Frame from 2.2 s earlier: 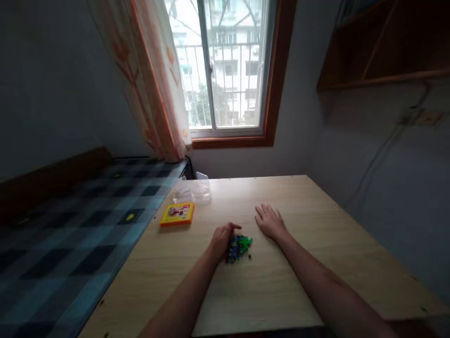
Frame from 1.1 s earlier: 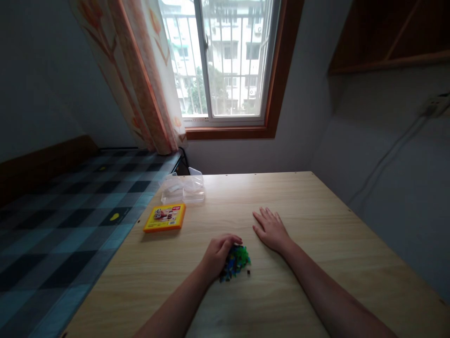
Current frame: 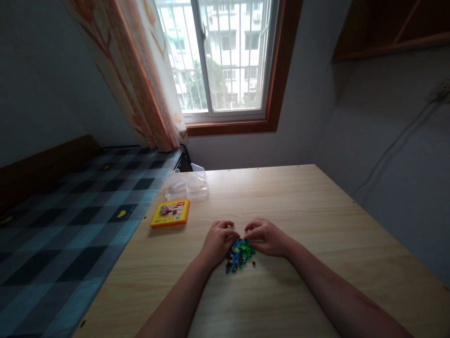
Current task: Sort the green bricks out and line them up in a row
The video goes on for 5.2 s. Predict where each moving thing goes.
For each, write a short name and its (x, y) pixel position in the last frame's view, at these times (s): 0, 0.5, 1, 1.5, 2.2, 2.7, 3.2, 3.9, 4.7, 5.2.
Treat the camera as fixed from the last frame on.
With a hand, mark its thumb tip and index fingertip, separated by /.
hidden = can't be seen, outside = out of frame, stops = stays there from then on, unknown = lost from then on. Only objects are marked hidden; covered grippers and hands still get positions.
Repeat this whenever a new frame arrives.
left hand: (236, 237)/(241, 238) (237, 239)/(241, 240) (238, 237)/(243, 237) (242, 240)/(248, 239) (242, 241)/(246, 243) (239, 237)/(244, 239) (228, 228)/(232, 222) stops
right hand: (249, 245)/(244, 243) (250, 228)/(247, 229) (251, 233)/(244, 223) (251, 236)/(244, 220) (251, 241)/(243, 220) (251, 231)/(245, 217) (251, 251)/(243, 250) (247, 254)/(244, 251) stops

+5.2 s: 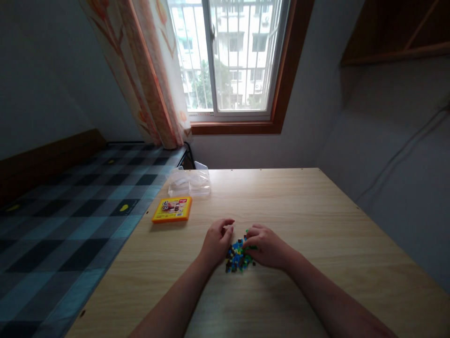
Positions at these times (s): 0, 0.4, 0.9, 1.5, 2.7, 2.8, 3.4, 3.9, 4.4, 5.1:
small green brick: hidden (251, 238) (258, 232) (253, 236) (248, 226) stops
small green brick: hidden hidden hidden hidden hidden hidden (253, 240) (255, 229) (252, 226) (252, 228)
left hand: (230, 228)/(233, 222) (230, 229)/(235, 224) (241, 238)/(246, 235) (238, 234)/(244, 233) (237, 233)/(240, 229) (237, 233)/(240, 228) (233, 229)/(238, 230) stops
right hand: (246, 251)/(245, 254) (249, 240)/(248, 243) (261, 232)/(259, 234) (258, 235)/(256, 240) (255, 228)/(251, 226) (256, 228)/(252, 226) (256, 241)/(252, 245) (258, 226)/(254, 222) (256, 227)/(254, 225) (257, 239)/(252, 239)

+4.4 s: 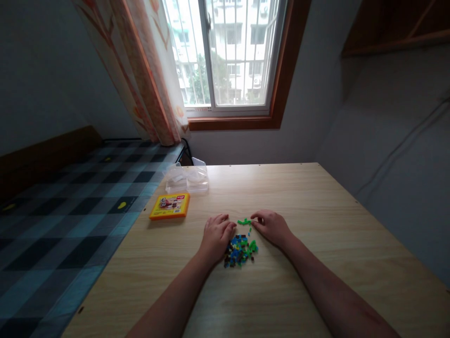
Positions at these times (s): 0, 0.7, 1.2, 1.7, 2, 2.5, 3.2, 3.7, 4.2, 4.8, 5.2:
small bunch of green bricks: hidden hidden (253, 245) (252, 245) (254, 241) (257, 228) stops
right hand: (254, 222)/(252, 221) (255, 235)/(250, 235) (254, 231)/(248, 232) (254, 245)/(250, 246) (255, 239)/(252, 242) (261, 223)/(257, 225) (262, 228)/(259, 232) (265, 228)/(260, 229) (276, 236)/(278, 234) (268, 236)/(275, 234) (263, 231)/(268, 231)

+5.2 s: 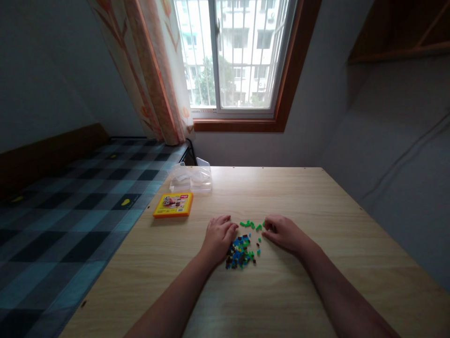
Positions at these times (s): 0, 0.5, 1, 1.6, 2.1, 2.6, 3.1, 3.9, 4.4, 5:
small bunch of green bricks: (259, 227) (259, 227) (259, 228) (248, 220) stops
left hand: (234, 226)/(238, 228) (233, 226)/(238, 227) (234, 225)/(239, 227) (226, 218)/(234, 219) (228, 231)/(238, 230) (232, 235)/(243, 238) (229, 227)/(238, 229) (230, 228)/(238, 226) stops
right hand: (266, 233)/(270, 233) (265, 240)/(265, 212) (258, 239)/(260, 214) (241, 222)/(241, 203) (260, 229)/(258, 211) (263, 240)/(257, 223) (260, 236)/(258, 209) (260, 237)/(256, 214) (255, 242)/(255, 242) (261, 249)/(263, 248)

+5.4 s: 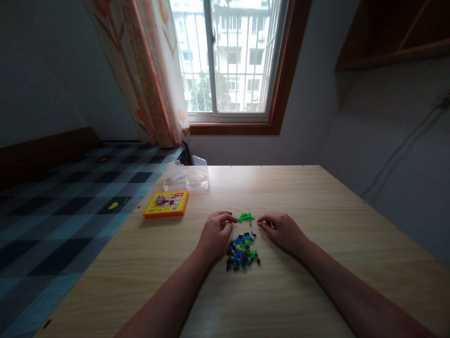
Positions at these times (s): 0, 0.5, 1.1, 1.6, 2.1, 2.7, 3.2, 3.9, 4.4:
right hand: (260, 224)/(258, 225) (263, 256)/(263, 257) (262, 261)/(256, 260) (267, 260)/(262, 263) (267, 260)/(262, 264) (259, 264)/(256, 264) (257, 258)/(250, 257) (265, 252)/(257, 246) (255, 258)/(252, 250)

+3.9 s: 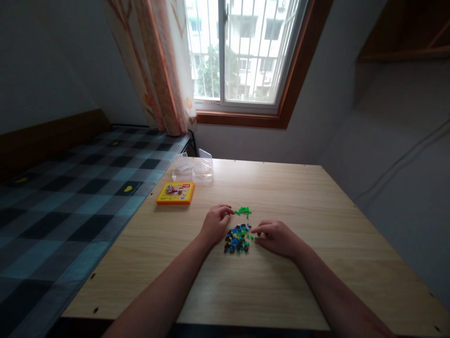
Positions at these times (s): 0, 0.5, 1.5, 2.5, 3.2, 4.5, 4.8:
right hand: (257, 241)/(251, 235) (248, 245)/(246, 238) (255, 236)/(250, 237) (257, 234)/(255, 236) (255, 225)/(251, 225) (251, 234)/(245, 235) (250, 235)/(246, 237)

